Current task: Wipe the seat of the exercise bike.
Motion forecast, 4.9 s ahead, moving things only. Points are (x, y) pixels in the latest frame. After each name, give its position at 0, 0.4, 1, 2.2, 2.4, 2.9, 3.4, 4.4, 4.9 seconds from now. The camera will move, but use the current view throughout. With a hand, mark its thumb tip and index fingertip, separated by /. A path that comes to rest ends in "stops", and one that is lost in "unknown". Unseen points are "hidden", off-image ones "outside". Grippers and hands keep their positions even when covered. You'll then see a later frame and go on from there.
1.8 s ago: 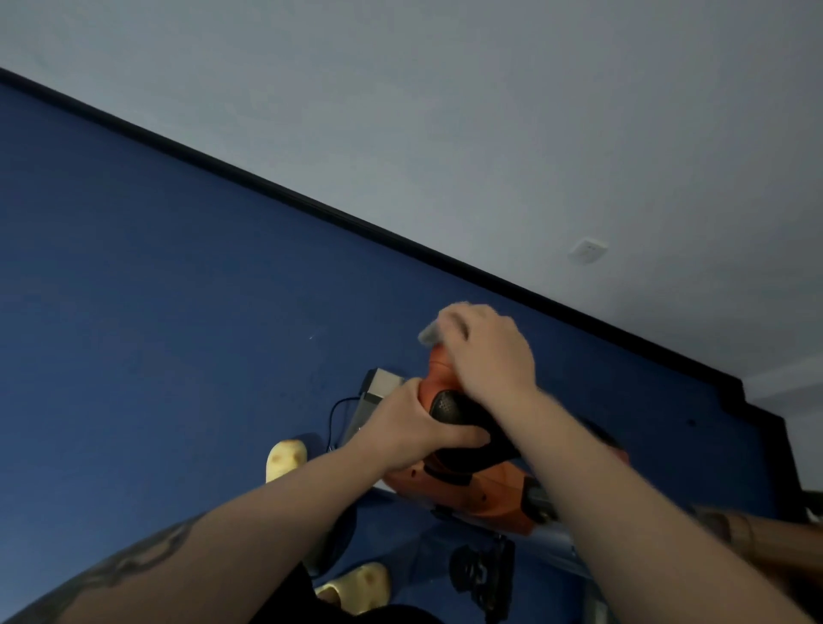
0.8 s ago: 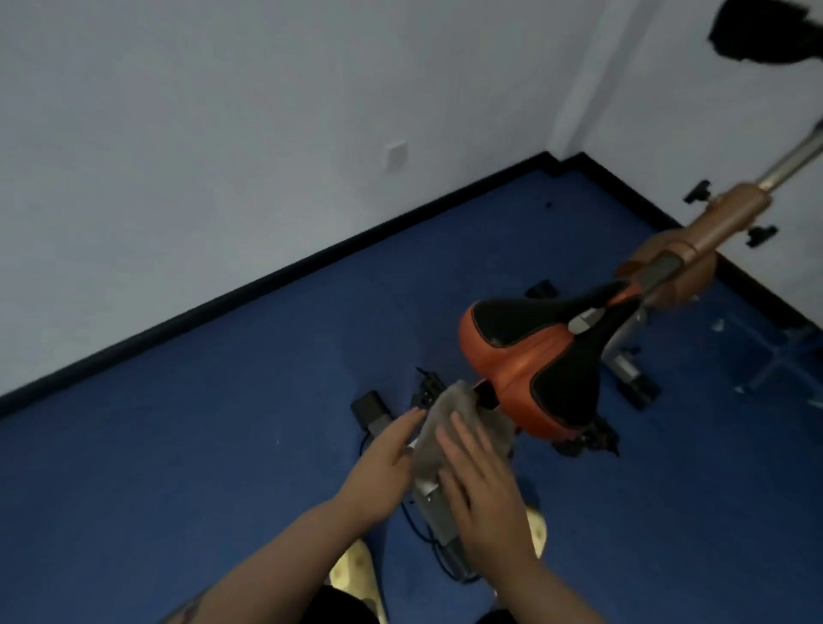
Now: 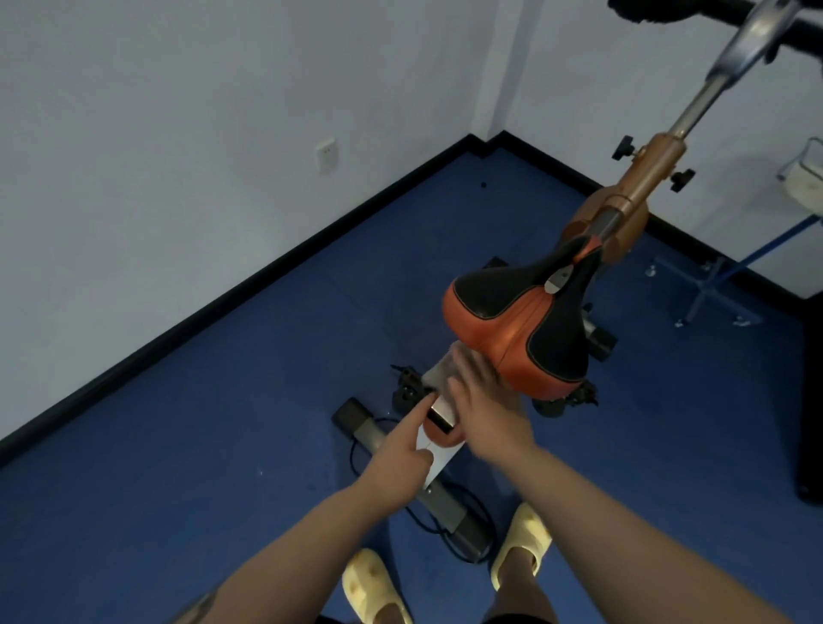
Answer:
grey cleaning cloth: (449, 373) (459, 357) (447, 368) (542, 321) (566, 291) (571, 320) (574, 272) (520, 261) (491, 271)
left hand: (416, 459)/(450, 406) (411, 453)/(446, 387) (411, 467)/(447, 402) (480, 279)/(508, 253) (501, 288)/(513, 265) (516, 269)/(510, 258) (515, 270)/(509, 259) (467, 277)/(459, 269) (522, 311)/(443, 301)
right hand: (456, 380)/(460, 349) (462, 368)/(463, 350) (448, 393)/(446, 358) (513, 337)/(535, 296) (530, 293)/(562, 270) (541, 325)/(579, 299) (577, 272)/(594, 288) (521, 281)/(485, 265) (486, 253)/(463, 263)

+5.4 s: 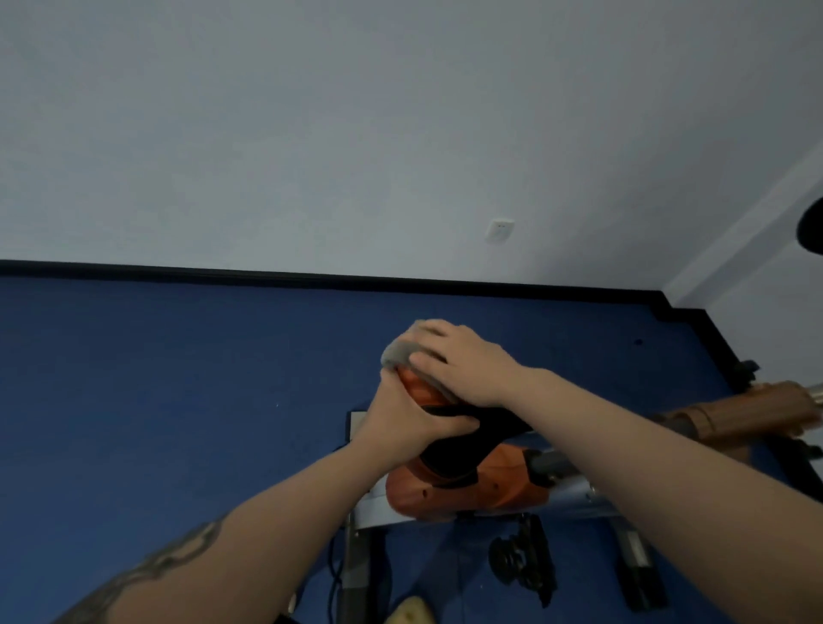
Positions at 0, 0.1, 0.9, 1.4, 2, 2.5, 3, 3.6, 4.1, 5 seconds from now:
grey cleaning cloth: (409, 351) (411, 356) (407, 329) (489, 365) (555, 374) (576, 380) (519, 394) (519, 398) (501, 394) (481, 406)
left hand: (479, 425)/(421, 357) (481, 420)/(418, 362) (476, 424)/(441, 388) (475, 423)/(422, 325) (508, 383)/(492, 379) (488, 351)/(502, 359) (477, 349)/(499, 355) (467, 335)/(483, 354) (471, 336)/(483, 355) (479, 351)/(502, 361)
right hand: (409, 352)/(397, 338) (402, 350)/(395, 348) (418, 320)/(415, 328) (498, 357)/(502, 363) (520, 372)/(516, 380) (568, 371)/(617, 387) (490, 386)/(552, 398) (489, 382)/(535, 385) (467, 387)/(518, 385) (463, 399)/(515, 418)

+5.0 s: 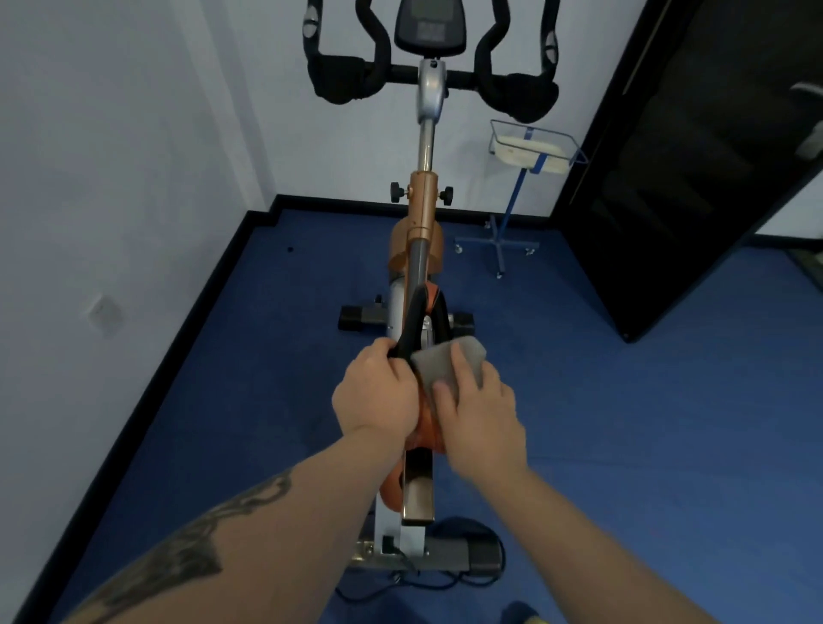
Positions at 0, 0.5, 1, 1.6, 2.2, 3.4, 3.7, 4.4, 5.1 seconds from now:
grey cleaning cloth: (447, 364) (459, 349) (437, 337) (415, 287) (380, 348) (406, 301) (407, 292) (424, 298) (436, 333)
left hand: (385, 355)/(394, 339) (386, 357)/(394, 340) (383, 362)/(391, 344) (349, 382)/(357, 386) (347, 387)/(357, 379) (355, 381)/(360, 370) (360, 374)/(369, 365) (374, 370)/(379, 348) (375, 353)/(391, 352)
right hand: (443, 377)/(459, 339) (466, 352)/(468, 363) (426, 354)/(452, 316) (414, 282)/(403, 295) (387, 326)/(387, 339) (399, 329)/(386, 335) (407, 294)/(393, 292) (420, 310)/(444, 277) (423, 354)/(428, 322)

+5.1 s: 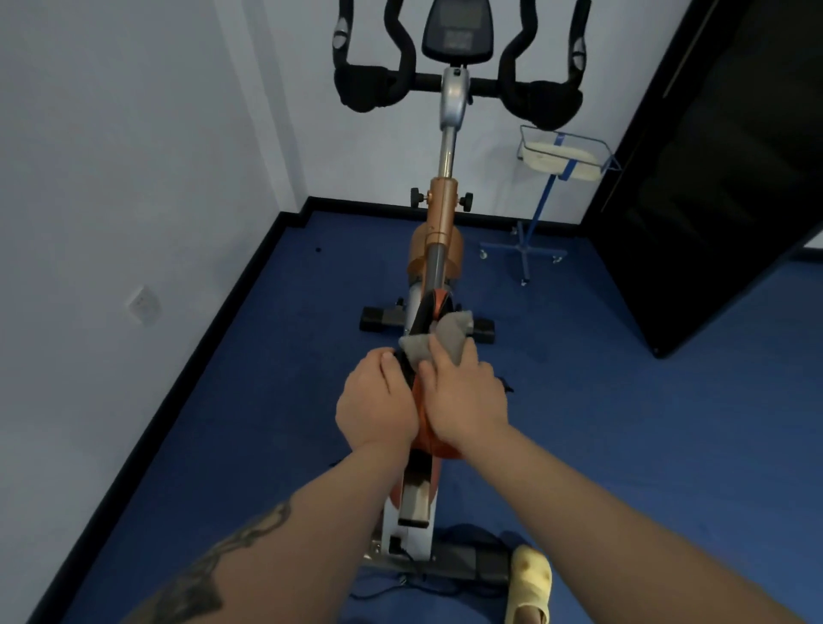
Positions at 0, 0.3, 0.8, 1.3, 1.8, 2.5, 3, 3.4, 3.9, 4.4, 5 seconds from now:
grey cleaning cloth: (440, 338) (438, 340) (457, 368) (438, 347) (444, 333) (406, 334) (424, 344) (423, 317) (404, 340) (378, 399) (393, 444)
left hand: (378, 354)/(395, 354) (378, 351)/(393, 355) (386, 369)/(392, 351) (384, 370)/(391, 349) (385, 374)/(389, 351) (342, 407)/(353, 389) (351, 403)/(359, 380) (353, 402)/(363, 377) (359, 400)/(340, 398) (467, 386)/(384, 427) (469, 384)/(407, 416)
right hand: (425, 358)/(433, 327) (428, 355)/(430, 327) (445, 393)/(464, 353) (431, 362)/(455, 321) (436, 346)/(460, 314) (402, 360)/(381, 333) (425, 379)/(394, 353) (417, 341)/(401, 311) (401, 323)/(391, 333) (375, 395)/(356, 409) (414, 443)/(387, 465)

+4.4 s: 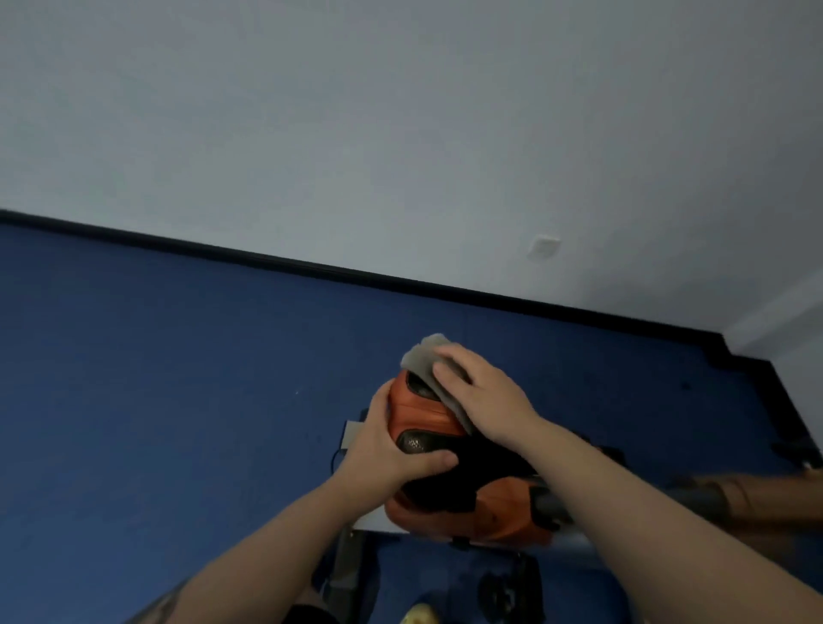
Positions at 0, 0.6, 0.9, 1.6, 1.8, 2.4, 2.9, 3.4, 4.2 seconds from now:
grey cleaning cloth: (432, 367) (392, 382) (386, 376) (499, 399) (501, 396) (582, 432) (546, 452) (526, 434) (484, 460)
left hand: (456, 466)/(413, 383) (456, 467)/(426, 409) (456, 468)/(417, 408) (480, 431)/(477, 371) (480, 378)/(481, 382) (475, 384)/(485, 385) (477, 371)/(495, 384) (474, 368)/(491, 382) (466, 367)/(487, 381)
right hand: (435, 362)/(421, 348) (389, 398)/(377, 384) (384, 368)/(386, 371) (512, 402)/(511, 399) (516, 411)/(513, 415) (542, 429)/(597, 427) (514, 436)/(581, 476) (482, 412)/(525, 432) (454, 452)/(507, 489)

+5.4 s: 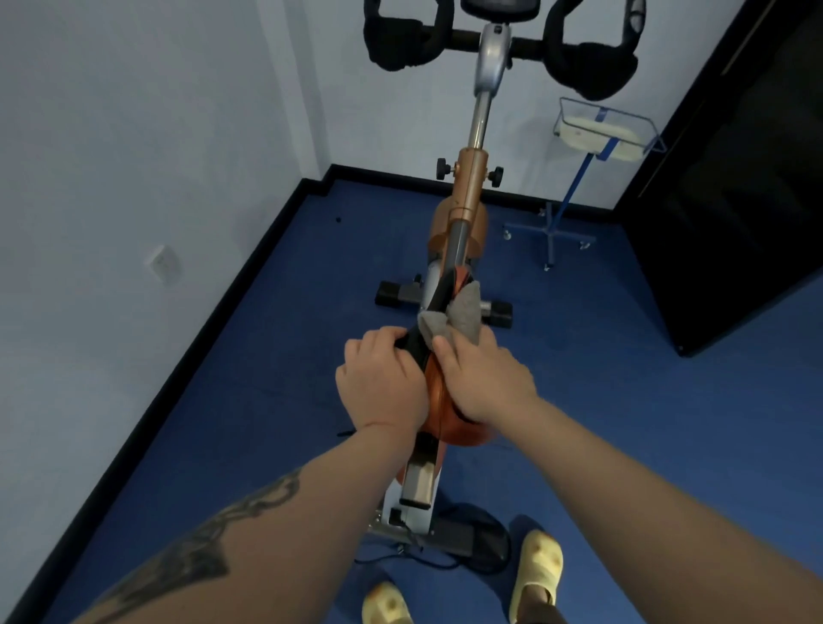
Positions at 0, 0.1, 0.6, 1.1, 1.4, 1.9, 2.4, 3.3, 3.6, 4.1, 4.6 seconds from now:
grey cleaning cloth: (454, 319) (459, 296) (457, 310) (463, 346) (463, 349) (487, 351) (464, 321) (439, 278) (421, 327) (425, 319) (426, 301)
left hand: (390, 347)/(401, 331) (390, 348)/(400, 331) (391, 350)/(404, 333) (391, 351)/(408, 334) (392, 351)/(408, 334) (393, 352)/(409, 334) (393, 350)/(407, 333) (411, 367)/(378, 354) (401, 375)/(371, 364) (400, 376)/(376, 356) (410, 376)/(394, 347)
right hand: (439, 331)/(446, 324) (431, 307)/(451, 319) (431, 331)/(444, 323) (440, 392)/(456, 347) (449, 382)/(462, 337) (486, 352)/(483, 351) (466, 324)/(482, 323) (441, 295)/(415, 285) (432, 337)/(395, 336) (434, 305)/(411, 304) (430, 313)/(418, 313)

